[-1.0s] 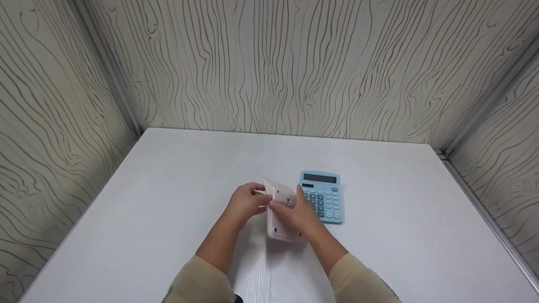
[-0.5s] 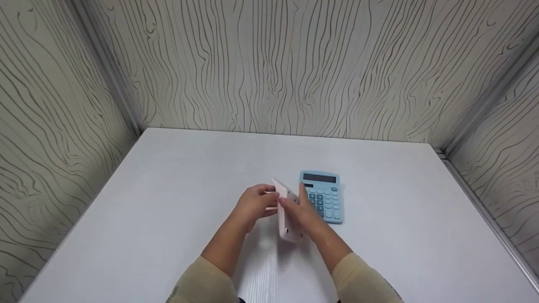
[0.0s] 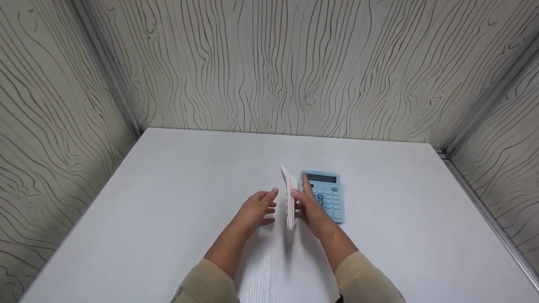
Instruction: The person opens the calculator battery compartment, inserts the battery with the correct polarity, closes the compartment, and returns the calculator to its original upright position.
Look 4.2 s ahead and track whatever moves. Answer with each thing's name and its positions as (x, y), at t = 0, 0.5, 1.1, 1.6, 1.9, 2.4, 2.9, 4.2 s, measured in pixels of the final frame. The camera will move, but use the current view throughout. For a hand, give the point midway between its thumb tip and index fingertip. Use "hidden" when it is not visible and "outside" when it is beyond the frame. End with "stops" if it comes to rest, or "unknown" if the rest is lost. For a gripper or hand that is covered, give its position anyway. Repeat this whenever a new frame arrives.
pink calculator: (291, 199) (289, 198) (285, 198) (287, 198) (288, 200) (279, 191) (270, 193) (263, 195)
left hand: (285, 199) (294, 202) (287, 209) (273, 205) (273, 205) (264, 198) (256, 203) (248, 208)
right hand: (303, 188) (301, 189) (308, 188) (316, 191) (317, 196) (308, 197) (297, 204) (283, 209)

